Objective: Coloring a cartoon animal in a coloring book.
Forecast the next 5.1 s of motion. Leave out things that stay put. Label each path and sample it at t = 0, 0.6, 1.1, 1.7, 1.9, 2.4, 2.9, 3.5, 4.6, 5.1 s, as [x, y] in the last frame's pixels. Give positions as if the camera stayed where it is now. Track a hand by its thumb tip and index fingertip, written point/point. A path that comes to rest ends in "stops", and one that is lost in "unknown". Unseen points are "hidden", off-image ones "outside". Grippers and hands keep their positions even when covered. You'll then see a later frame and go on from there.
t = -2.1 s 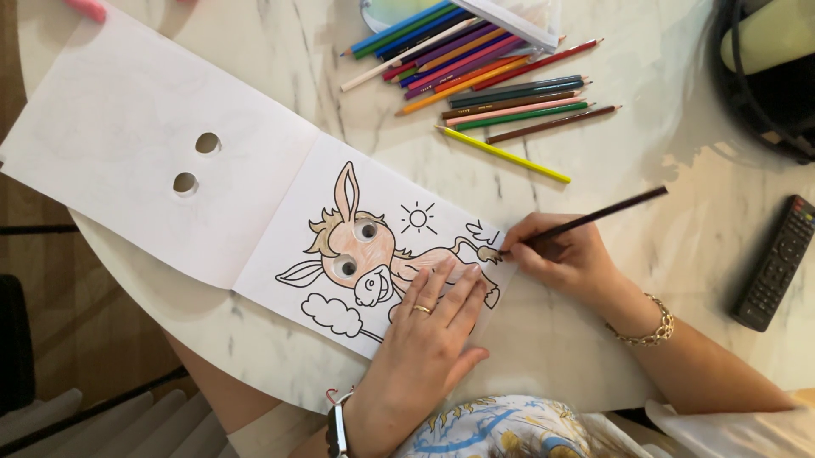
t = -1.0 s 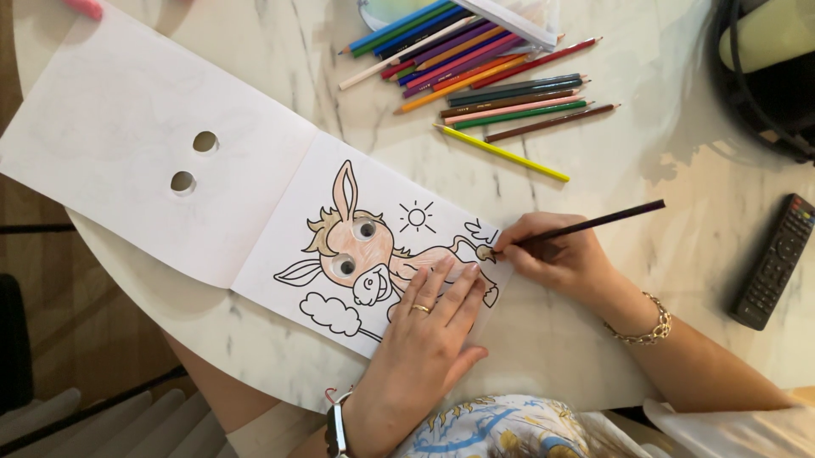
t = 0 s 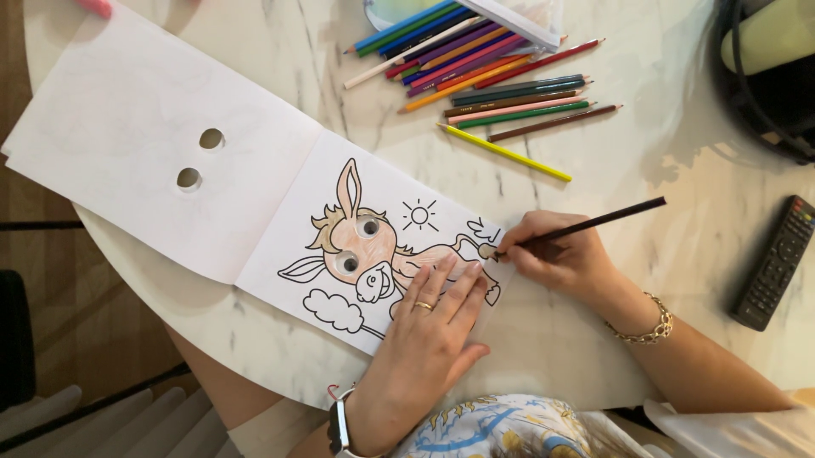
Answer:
dark brown colored pencil: [579, 228] [600, 220] [588, 236] [606, 202] [610, 215] [586, 232] [462, 277] [458, 281] [451, 285] [456, 294]
left hand: [485, 353]/[481, 279] [455, 320]/[429, 251] [403, 337]/[360, 248] [377, 343]/[326, 248] [380, 344]/[328, 247] [382, 344]/[325, 245] [382, 345]/[323, 247] [383, 331]/[321, 249] stops
right hand: [515, 254]/[507, 250] [528, 218]/[523, 206] [520, 219]/[520, 211] [540, 209]/[524, 213] [544, 209]/[528, 211] [533, 209]/[520, 187] [413, 290]/[400, 276] [414, 288]/[404, 281] [406, 288]/[394, 279] [409, 290]/[397, 283]

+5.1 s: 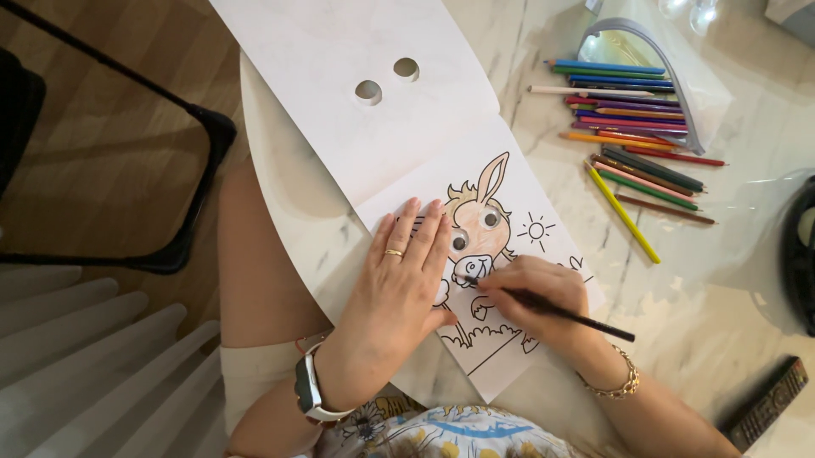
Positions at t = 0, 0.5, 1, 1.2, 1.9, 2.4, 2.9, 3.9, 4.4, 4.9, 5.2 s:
dark brown colored pencil: [551, 309] [557, 306] [559, 306] [557, 306] [549, 308] [551, 307] [563, 299] stops

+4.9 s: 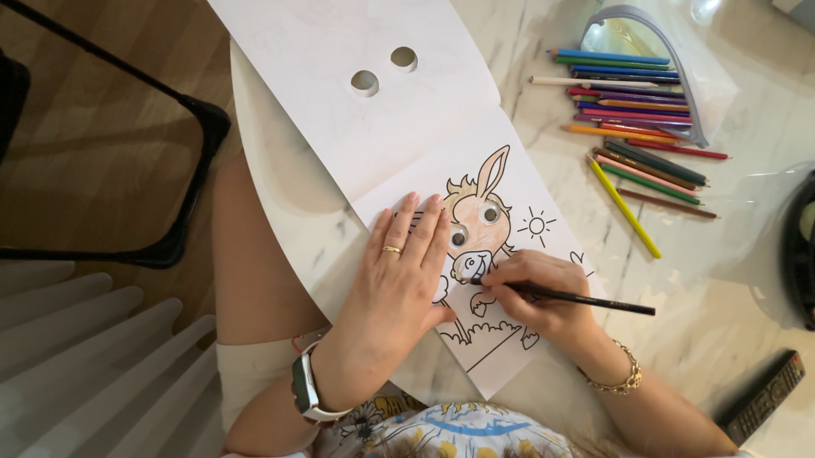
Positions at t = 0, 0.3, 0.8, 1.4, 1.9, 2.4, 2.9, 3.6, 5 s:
dark brown colored pencil: [563, 296] [565, 292] [563, 293] [560, 298] [565, 296] [555, 298] [557, 301] [562, 303] [584, 275]
right hand: [499, 290]/[494, 279] [500, 286]/[494, 276] [498, 279]/[493, 268] [500, 276]/[494, 265] [500, 274]/[497, 264] [497, 274]/[491, 262] [499, 274]/[496, 264] [506, 271]/[503, 265] [519, 268]/[514, 261]

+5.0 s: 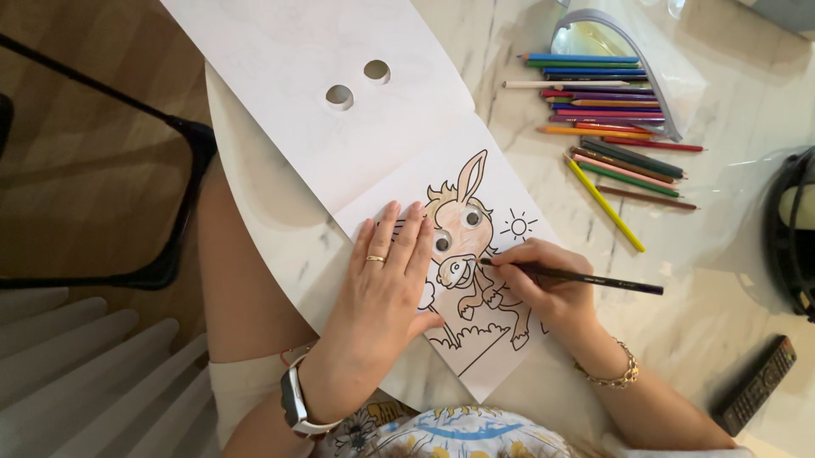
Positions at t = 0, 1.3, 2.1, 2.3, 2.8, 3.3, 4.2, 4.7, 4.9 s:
dark brown colored pencil: [570, 276] [571, 275] [570, 276] [570, 276] [569, 277] [566, 278] [565, 281] [554, 289] [546, 284]
right hand: [507, 272]/[502, 265] [508, 268]/[501, 262] [506, 268]/[499, 263] [506, 267]/[499, 262] [505, 269]/[498, 264] [501, 270]/[496, 267] [501, 274]/[493, 269] [490, 281]/[484, 275] [484, 280]/[481, 272]

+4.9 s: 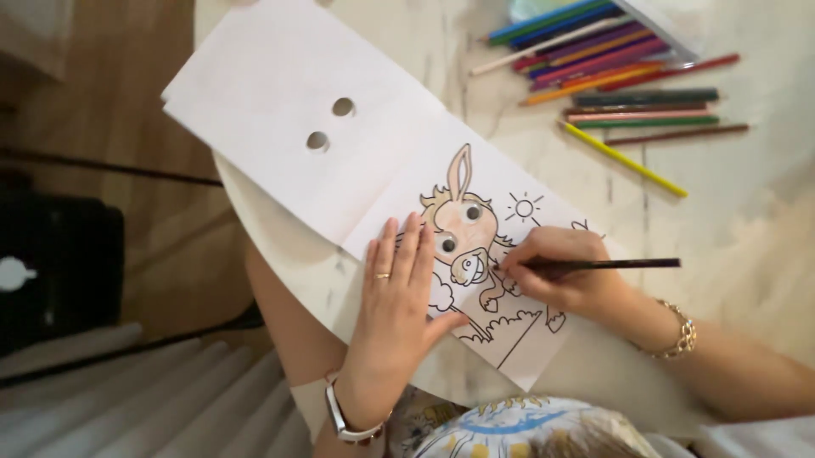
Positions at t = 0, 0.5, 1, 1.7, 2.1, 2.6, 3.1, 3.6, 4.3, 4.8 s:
dark brown colored pencil: [586, 265] [575, 282] [570, 285] [568, 284] [570, 284] [575, 278] [579, 274] [580, 275] [568, 287] [569, 287]
right hand: [517, 272]/[511, 265] [514, 287]/[506, 283] [508, 289]/[501, 285] [505, 290]/[497, 285] [504, 286]/[499, 280] [504, 284]/[501, 278] [509, 284]/[501, 278] [509, 278]/[502, 273] [502, 290]/[495, 283] [502, 290]/[494, 285]

